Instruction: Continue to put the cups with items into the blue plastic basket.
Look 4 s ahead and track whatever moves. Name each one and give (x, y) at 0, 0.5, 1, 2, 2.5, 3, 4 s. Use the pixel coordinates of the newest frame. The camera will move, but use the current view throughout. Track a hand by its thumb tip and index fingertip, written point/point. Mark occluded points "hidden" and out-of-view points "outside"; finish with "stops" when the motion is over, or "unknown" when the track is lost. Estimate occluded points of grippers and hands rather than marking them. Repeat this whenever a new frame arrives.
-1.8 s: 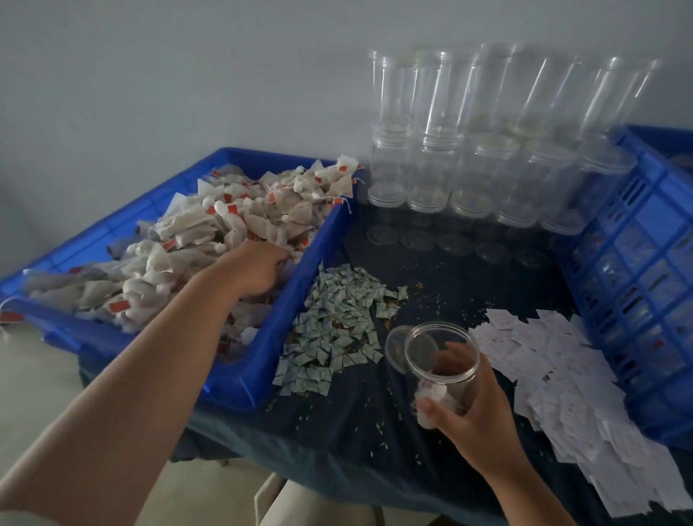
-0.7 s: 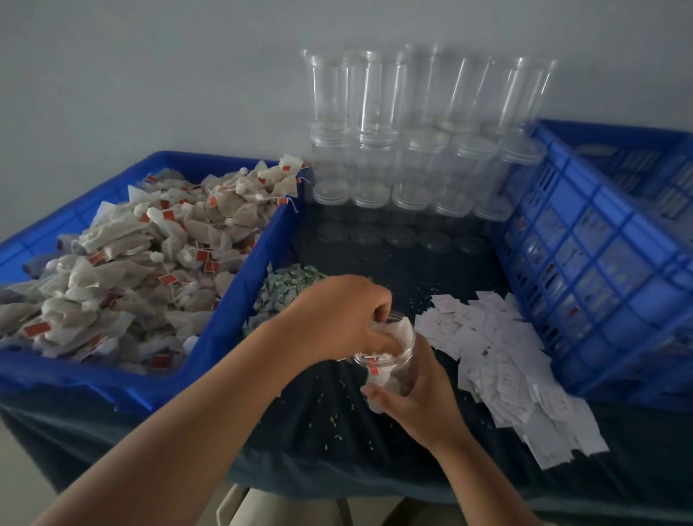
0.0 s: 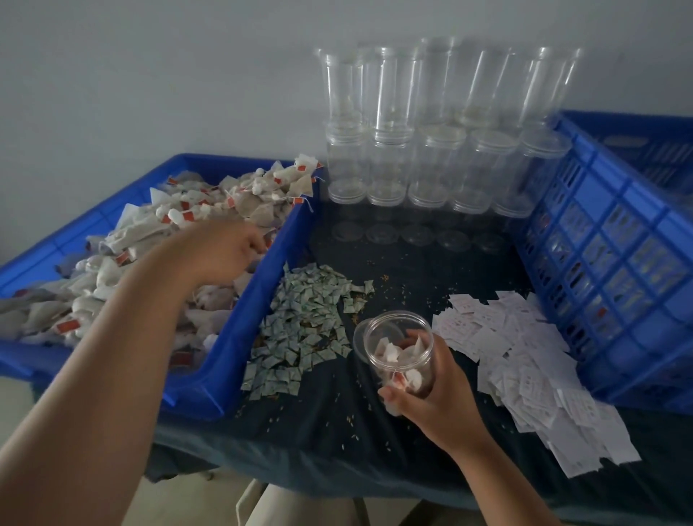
white tea bag with red tag: hidden hidden (221, 234) (398, 320) (402, 340) (397, 342) (405, 337)
left hand: (244, 259)/(266, 251) (228, 282)/(250, 275) (205, 229)/(212, 215) (404, 311)/(411, 296) (378, 300)/(414, 300) (382, 321)/(382, 314) (327, 303)/(330, 300)
right hand: (380, 389)/(402, 336) (377, 382)/(398, 334) (377, 383)/(399, 333) (381, 379)/(403, 335) (384, 373)/(409, 333) (378, 381)/(405, 332) (391, 370)/(413, 328)

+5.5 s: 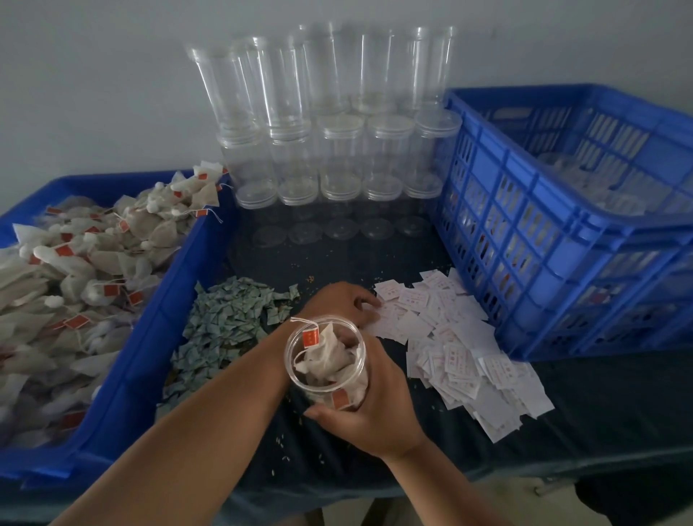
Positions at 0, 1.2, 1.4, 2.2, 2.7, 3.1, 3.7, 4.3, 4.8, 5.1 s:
clear plastic jar: (329, 367) (342, 354) (343, 354) (334, 360) (323, 369) (332, 366) (337, 377) (345, 359) (337, 375) (338, 370)
clear round jar lid: (301, 350) (301, 350) (301, 350) (300, 343) (300, 317) (322, 345) (331, 344) (340, 332) stops
white tea bag with red tag: (325, 354) (336, 337) (339, 338) (330, 339) hidden hidden hidden hidden hidden hidden
white paper label: hidden (326, 262) (329, 317) (329, 365) (316, 374) hidden hidden hidden hidden hidden
left hand: (376, 316)/(382, 305) (327, 255)/(325, 255) (334, 306)/(331, 305) (309, 357)/(293, 344) (307, 325)/(312, 294) (369, 404)/(358, 310) (367, 366)/(384, 308) (387, 347)/(356, 287) (366, 355)/(351, 307) (374, 355)/(355, 288)
right hand: (307, 394)/(337, 329) (321, 374)/(350, 324) (320, 375)/(350, 326) (315, 382)/(345, 327) (300, 397)/(327, 338) (306, 400)/(325, 349) (308, 388)/(324, 345) (315, 378)/(334, 332) (309, 383)/(332, 340) (309, 383)/(332, 327)

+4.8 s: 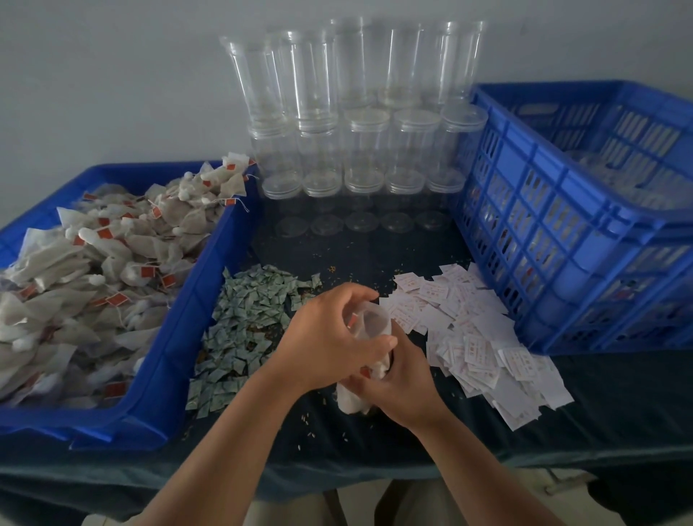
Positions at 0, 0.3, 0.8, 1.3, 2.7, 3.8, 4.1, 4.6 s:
clear plastic jar: (363, 358) (363, 354) (385, 356) outside hidden hidden hidden hidden
clear round jar lid: (365, 324) (369, 321) (390, 329) outside hidden hidden hidden hidden
clear plastic jar: (312, 76) (312, 76) (312, 76) (312, 76) (312, 76) (313, 73) (356, 72) (371, 311)
clear round jar lid: (309, 36) (309, 36) (309, 36) (309, 36) (309, 36) (308, 24) (362, 18) (389, 288)
left hand: (393, 339)/(378, 294) (401, 339)/(382, 276) (374, 269)/(405, 286) (551, 172)/(515, 167) (439, 273)/(436, 263) (352, 307)/(339, 321) (344, 307)/(337, 325) (309, 292)/(324, 294)
right hand: (337, 364)/(357, 325) (336, 365)/(357, 314) (358, 371)/(380, 257) outside (605, 94)/(596, 112) (296, 62)/(351, 49) (331, 80)/(387, 62) (335, 331)/(385, 280)

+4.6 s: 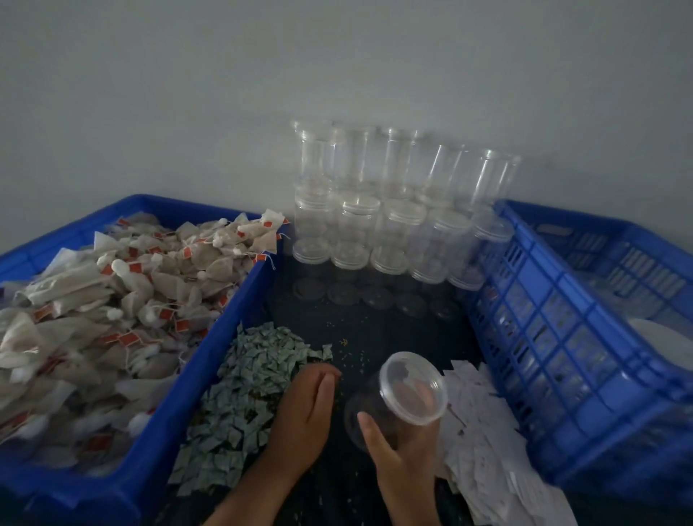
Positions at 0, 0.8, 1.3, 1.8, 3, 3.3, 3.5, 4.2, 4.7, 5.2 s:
clear plastic jar: (390, 408) (354, 439) (330, 461) (354, 428) (386, 422) (376, 423) (377, 422) (373, 430) stops
clear round jar lid: (413, 387) (360, 419) (321, 443) (347, 406) (326, 428) stops
white tea bag with red tag: hidden hidden hidden hidden hidden hidden hidden (173, 308) (346, 359) (363, 398)
left hand: (327, 371)/(341, 376) (397, 421)/(350, 365) (373, 483)/(332, 368) (382, 430)/(350, 370) (253, 318)/(262, 324) (161, 358)/(165, 349) (179, 349)/(171, 337) (167, 297)/(174, 312) (363, 355)/(348, 344) (378, 369)/(385, 355)
right hand: (348, 423)/(406, 374) (315, 447)/(347, 395) (299, 477)/(331, 409) (322, 441)/(367, 388) (350, 440)/(397, 387) (342, 442)/(390, 389) (344, 439)/(387, 386) (342, 449)/(387, 390) (328, 449)/(375, 388) (331, 444)/(372, 388)

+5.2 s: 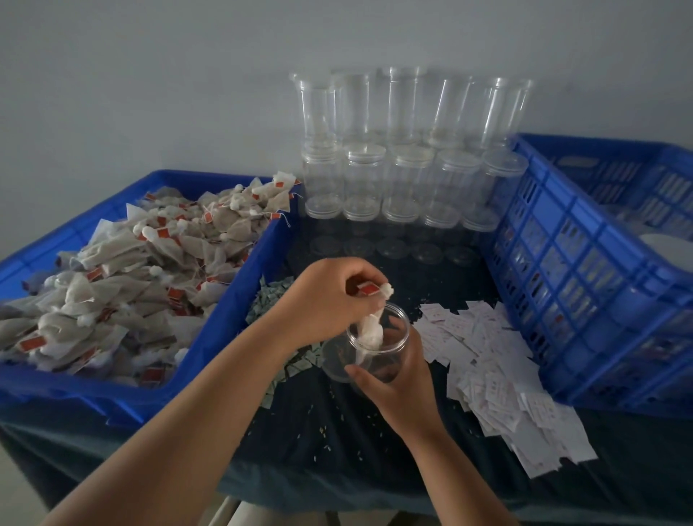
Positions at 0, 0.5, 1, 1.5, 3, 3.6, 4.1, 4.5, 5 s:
white tea bag with red tag: (370, 323) (384, 369) (377, 365) (376, 363) hidden hidden hidden hidden hidden
white tea bag with red tag: hidden hidden hidden (259, 245) (374, 352) (370, 351) (370, 350) hidden hidden
white tea bag with red tag: hidden hidden hidden hidden hidden (205, 264) (357, 292) (373, 344) (374, 342)
left hand: (383, 297)/(389, 285) (275, 225)/(291, 220) (214, 290)/(223, 285) (253, 236)/(253, 242) (254, 245)/(268, 241) (204, 242)/(207, 253) (347, 274)/(344, 269) (385, 324)/(377, 320) (194, 316)/(196, 311)

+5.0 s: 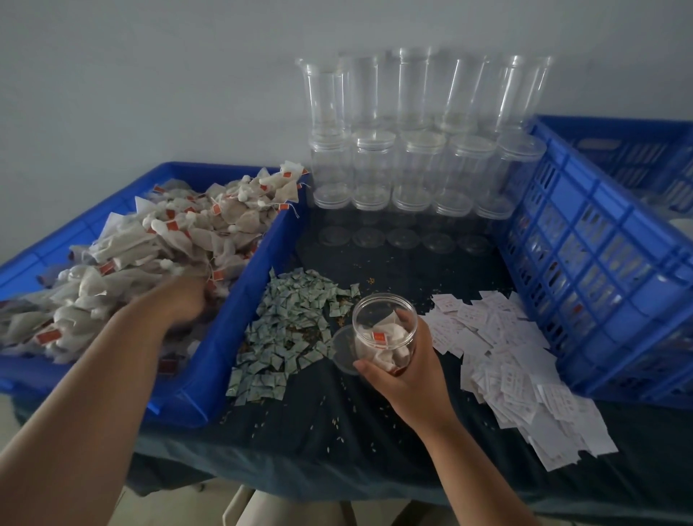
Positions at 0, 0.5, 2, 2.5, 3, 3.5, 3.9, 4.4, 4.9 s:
clear plastic jar: (384, 338) (386, 337) (386, 338) (384, 336) (385, 339) (433, 356) (420, 358) stops
white tea bag with red tag: hidden (217, 239) (385, 324) (383, 322) (387, 325) (436, 340) (420, 345) (420, 345) hidden
small green sachet: hidden hidden hidden (317, 296) (381, 330) (434, 340) (419, 343) (418, 344) hidden
white paper label: hidden hidden hidden hidden hidden hidden hidden (411, 299) (419, 343)
left hand: (205, 308)/(207, 303) (200, 221)/(210, 241) (288, 319)/(289, 316) (326, 299)/(316, 293) (384, 319)/(373, 303) (414, 300)/(413, 297) (416, 326)/(424, 324) (408, 301)/(394, 314) (424, 333)/(425, 331)
right hand: (356, 359)/(391, 310) (357, 361)/(393, 311) (357, 358)/(395, 309) (355, 357)/(391, 310) (357, 358)/(393, 306) (396, 375)/(444, 334) (390, 374)/(431, 325) stops

